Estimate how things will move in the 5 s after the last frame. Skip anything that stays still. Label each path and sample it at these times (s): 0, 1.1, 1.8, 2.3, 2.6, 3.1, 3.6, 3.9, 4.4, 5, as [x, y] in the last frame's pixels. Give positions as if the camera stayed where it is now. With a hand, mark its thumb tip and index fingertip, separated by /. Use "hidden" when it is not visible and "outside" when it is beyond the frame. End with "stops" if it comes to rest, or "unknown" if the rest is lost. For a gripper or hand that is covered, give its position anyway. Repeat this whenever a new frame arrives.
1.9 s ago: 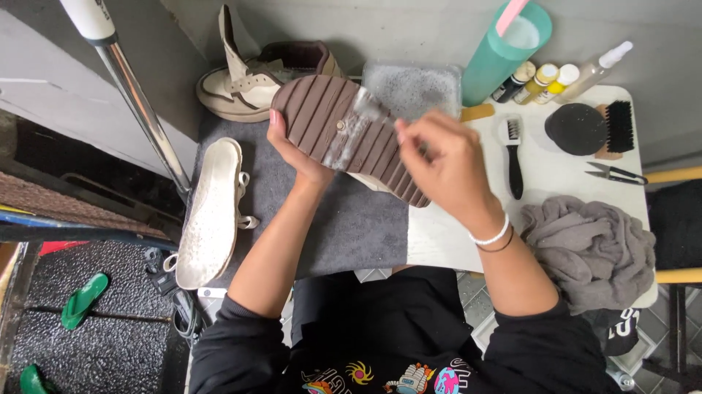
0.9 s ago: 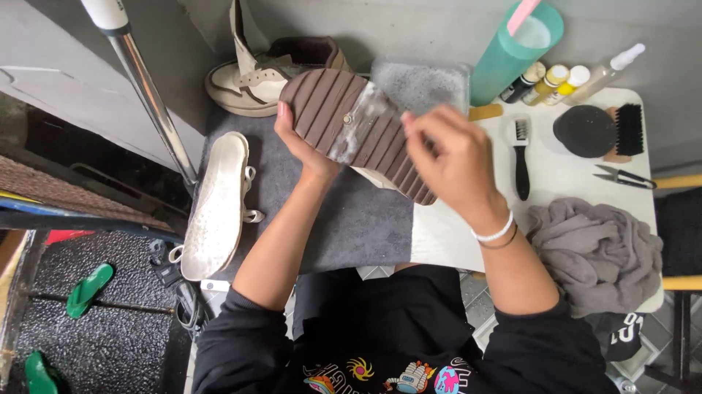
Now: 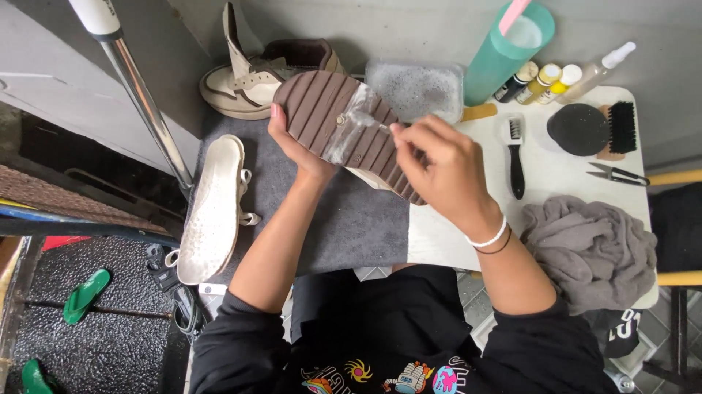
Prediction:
small clear toothbrush: [388, 128] [381, 139] [371, 166] [371, 162] [372, 157] [399, 111] [399, 104] [396, 106] [380, 129] [365, 154]
right hand: [398, 138]/[401, 152] [392, 151]/[393, 161] [384, 168]/[386, 182] [384, 165]/[387, 178] [384, 163]/[385, 176] [405, 119]/[411, 136] [409, 118]/[407, 126] [407, 122]/[405, 127] [394, 139]/[392, 151] [382, 161]/[382, 170]

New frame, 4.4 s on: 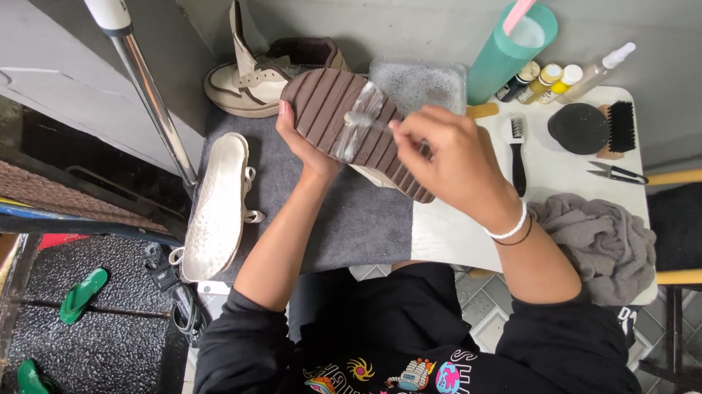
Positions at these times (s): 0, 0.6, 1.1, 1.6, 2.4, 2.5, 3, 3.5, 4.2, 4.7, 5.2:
small clear toothbrush: [387, 127] [372, 151] [375, 141] [380, 134] [388, 131] [375, 159] [390, 124] [397, 112] [411, 109] [409, 109] [407, 104]
left hand: [280, 104]/[312, 73] [275, 104]/[304, 74] [277, 104]/[305, 78] [274, 103]/[304, 79] [273, 103]/[303, 73] [271, 106]/[301, 77] [273, 105]/[297, 78] [272, 106]/[299, 78] [272, 105]/[301, 79] stops
right hand: [401, 137]/[399, 148] [389, 158]/[389, 167] [393, 149]/[392, 157] [396, 148]/[397, 156] [404, 146]/[404, 155] [393, 166]/[394, 176] [404, 135]/[406, 147] [405, 122]/[410, 134] [423, 118]/[427, 128] [421, 117]/[428, 129] [416, 115]/[422, 124]

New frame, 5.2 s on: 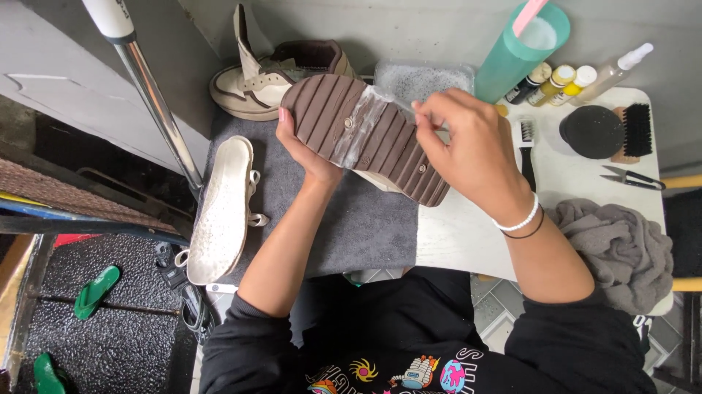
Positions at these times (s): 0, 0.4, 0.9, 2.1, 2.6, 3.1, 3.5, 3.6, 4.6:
small clear toothbrush: [410, 108] [393, 127] [386, 130] [366, 166] [368, 163] [380, 150] [388, 137] [396, 125] [384, 139]
right hand: [420, 120]/[426, 129] [406, 134]/[406, 147] [398, 144]/[398, 153] [383, 173]/[385, 186] [383, 171]/[387, 183] [397, 163]/[400, 172] [405, 153]/[407, 163] [411, 137]/[413, 149] [397, 147]/[398, 160]

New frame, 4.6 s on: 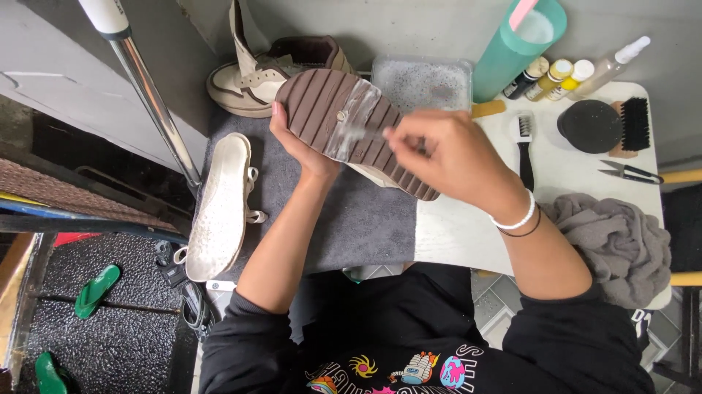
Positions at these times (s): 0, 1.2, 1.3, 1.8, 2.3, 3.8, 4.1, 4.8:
small clear toothbrush: [381, 135] [369, 149] [372, 140] [368, 148] [387, 116] [364, 151] [374, 134] [397, 102]
right hand: [394, 142]/[395, 155] [383, 159]/[386, 172] [387, 150]/[389, 163] [385, 157]/[385, 169] [398, 127]/[400, 140] [376, 158]/[377, 172] [384, 147]/[385, 160] [406, 113]/[412, 127]

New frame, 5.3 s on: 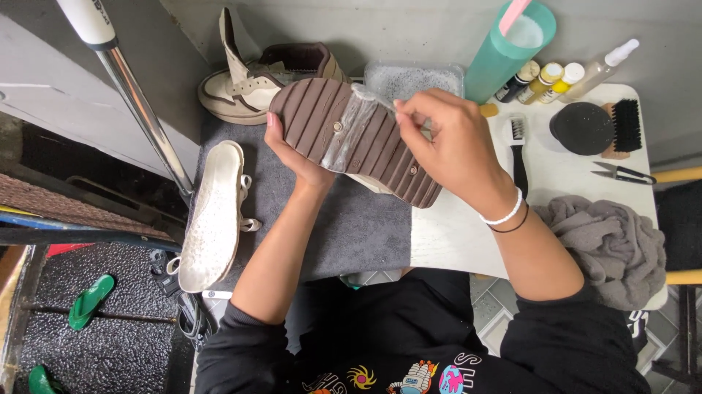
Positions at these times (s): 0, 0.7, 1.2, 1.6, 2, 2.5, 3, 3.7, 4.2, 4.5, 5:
small clear toothbrush: [391, 106] [396, 114] [395, 117] [388, 127] [399, 110] [382, 132] [360, 161] [357, 165] [356, 165] [366, 152] [366, 166]
right hand: [401, 118]/[402, 129] [404, 127]/[406, 139] [404, 126]/[408, 138] [399, 140]/[402, 155] [409, 123]/[411, 129] [396, 145]/[395, 156] [375, 169]/[380, 182] [370, 172]/[376, 186] [369, 174]/[374, 188] [379, 163]/[385, 174] [382, 171]/[389, 187]

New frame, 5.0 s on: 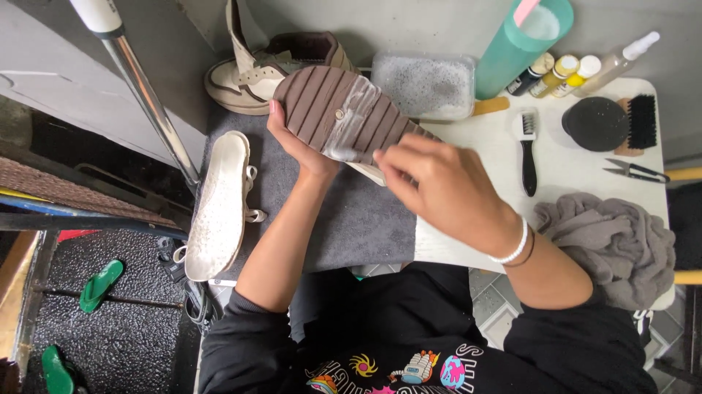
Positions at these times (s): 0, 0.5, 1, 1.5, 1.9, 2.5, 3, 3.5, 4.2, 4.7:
small clear toothbrush: [371, 158] [376, 140] [393, 104] [388, 116] [390, 106] [378, 125] [391, 106] [369, 143] [382, 128] [374, 134]
right hand: [387, 164]/[394, 180] [393, 153]/[397, 166] [403, 117]/[409, 130] [400, 133]/[400, 143] [402, 124]/[403, 133] [389, 140]/[391, 152] [403, 116]/[405, 127] [383, 152]/[385, 166] [398, 142]/[401, 156] [388, 145]/[394, 160]

